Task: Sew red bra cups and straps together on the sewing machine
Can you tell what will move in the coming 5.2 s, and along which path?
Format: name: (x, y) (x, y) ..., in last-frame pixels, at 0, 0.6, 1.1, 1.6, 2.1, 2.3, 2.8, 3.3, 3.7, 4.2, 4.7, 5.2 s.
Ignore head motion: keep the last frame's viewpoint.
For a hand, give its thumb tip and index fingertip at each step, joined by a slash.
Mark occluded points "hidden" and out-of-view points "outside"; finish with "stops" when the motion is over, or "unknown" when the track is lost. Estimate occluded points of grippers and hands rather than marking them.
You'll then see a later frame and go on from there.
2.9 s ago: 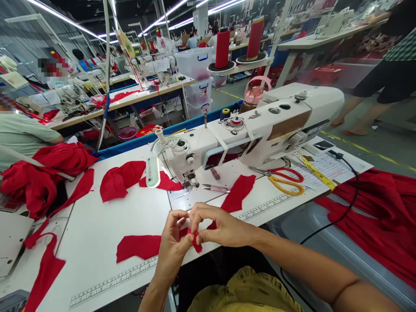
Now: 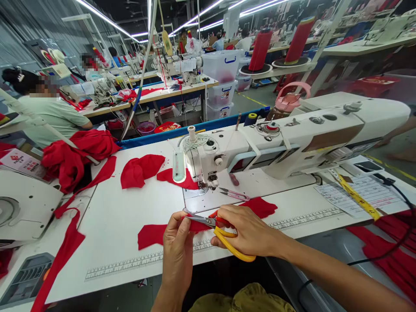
long red fabric strap: (196, 225) (198, 224) (190, 217) (197, 217) (218, 246) (213, 222) (199, 225) (202, 203) (201, 202) (199, 205) (199, 206) (200, 227)
scissors with red and yellow handles: (223, 231) (230, 221) (300, 198) (307, 200) stops
left hand: (189, 215)/(189, 216) (190, 215)/(189, 217) (172, 207)/(171, 211) (172, 207)/(171, 212) (195, 245)/(197, 220) (181, 247)/(183, 224) (162, 250)/(165, 231) (209, 228)/(205, 208) (197, 220)/(198, 203) (195, 226)/(196, 213) (196, 230)/(195, 212) (192, 239)/(196, 226)
right hand: (211, 239)/(227, 228) (217, 230)/(237, 225) (298, 203)/(307, 204) (225, 212)/(218, 212) (271, 205)/(255, 203) (275, 197)/(270, 200) (247, 204)/(242, 201) (211, 207)/(205, 205) (213, 203)/(206, 200) (216, 209)/(206, 209) (211, 216)/(205, 210) (212, 230)/(209, 229)

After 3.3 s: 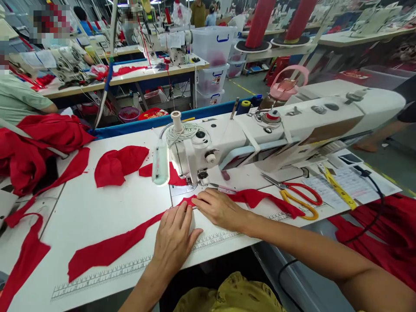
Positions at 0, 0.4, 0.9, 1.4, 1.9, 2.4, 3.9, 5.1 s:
long red fabric strap: (190, 202) (189, 202) (187, 205) (186, 206) (187, 230) (190, 214) (191, 209) (191, 210)
left hand: (197, 230)/(193, 208) (184, 222)/(186, 204) (181, 229)/(183, 215) (183, 233)/(182, 213) (179, 244)/(182, 229) (179, 220)/(186, 212) (180, 208)/(186, 205) (180, 229)/(184, 207)
right hand: (200, 207)/(194, 204) (202, 203)/(194, 199) (205, 209)/(194, 209) (200, 217)/(193, 211) (201, 233)/(198, 231) (199, 211)/(193, 209) (197, 207)/(195, 203) unknown

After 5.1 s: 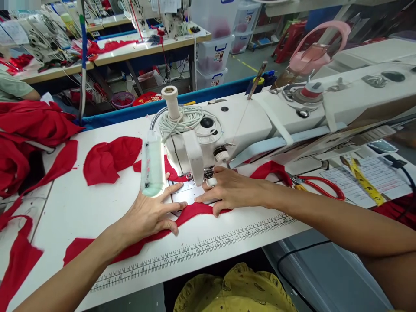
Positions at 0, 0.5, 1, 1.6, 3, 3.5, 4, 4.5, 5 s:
long red fabric strap: (194, 210) (198, 209) (193, 211) (197, 209) (186, 222) (215, 209) (186, 210) (189, 193) (186, 192)
left hand: (182, 232)/(185, 206) (180, 234)/(184, 206) (180, 237)/(186, 207) (211, 237)/(215, 230) (139, 247)/(144, 226) (175, 239)/(172, 228) (118, 230)/(122, 224) (186, 212)/(190, 202) (170, 198)/(183, 192)

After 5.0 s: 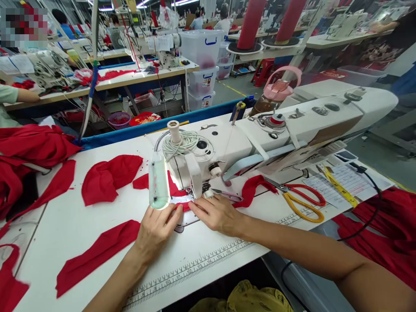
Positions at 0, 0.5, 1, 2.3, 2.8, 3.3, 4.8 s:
left hand: (170, 213)/(183, 206) (169, 206)/(182, 200) (168, 212)/(183, 202) (185, 212)/(187, 201) stops

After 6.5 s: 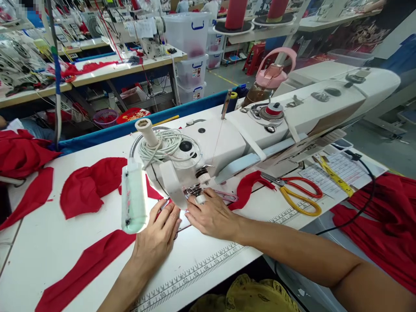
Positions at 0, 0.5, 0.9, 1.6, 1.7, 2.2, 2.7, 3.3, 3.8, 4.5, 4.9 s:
small red fabric piece: (152, 190) (152, 190) (151, 194) (147, 203) (147, 206) (145, 215) (145, 208) (147, 223) (147, 227) stops
left hand: (177, 216)/(182, 204) (156, 204)/(162, 200) (162, 184)/(161, 187) (159, 212)/(176, 203) (166, 207)/(175, 202) (174, 209)/(180, 204) (170, 213)/(181, 205) (167, 217)/(181, 206) (170, 215)/(179, 208) (172, 216)/(182, 208) (173, 217)/(181, 209)

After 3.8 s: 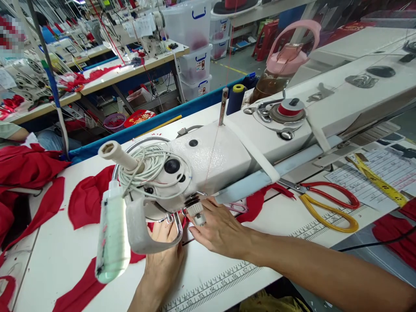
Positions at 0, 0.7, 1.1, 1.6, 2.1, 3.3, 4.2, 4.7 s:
long red fabric strap: (185, 222) (186, 222) (186, 220) (189, 220) (186, 224) (193, 217) (187, 222) (185, 222)
small red fabric piece: (139, 252) (139, 253) (141, 254) (140, 240) (147, 233) (147, 222) (142, 226) (140, 226)
left hand: (170, 230)/(181, 220) (173, 230)/(183, 221) (175, 231)/(183, 221) (184, 225)/(188, 217) (169, 236)/(186, 220) (166, 230)/(183, 215) (164, 224)/(182, 214) (171, 225)/(182, 218)
right hand: (191, 222)/(192, 219) (193, 220)/(194, 219) (193, 221)/(195, 220) (195, 217)/(195, 219) (191, 224)/(192, 220) (216, 220)/(210, 211) (254, 304)/(252, 299) (200, 228)/(186, 225)

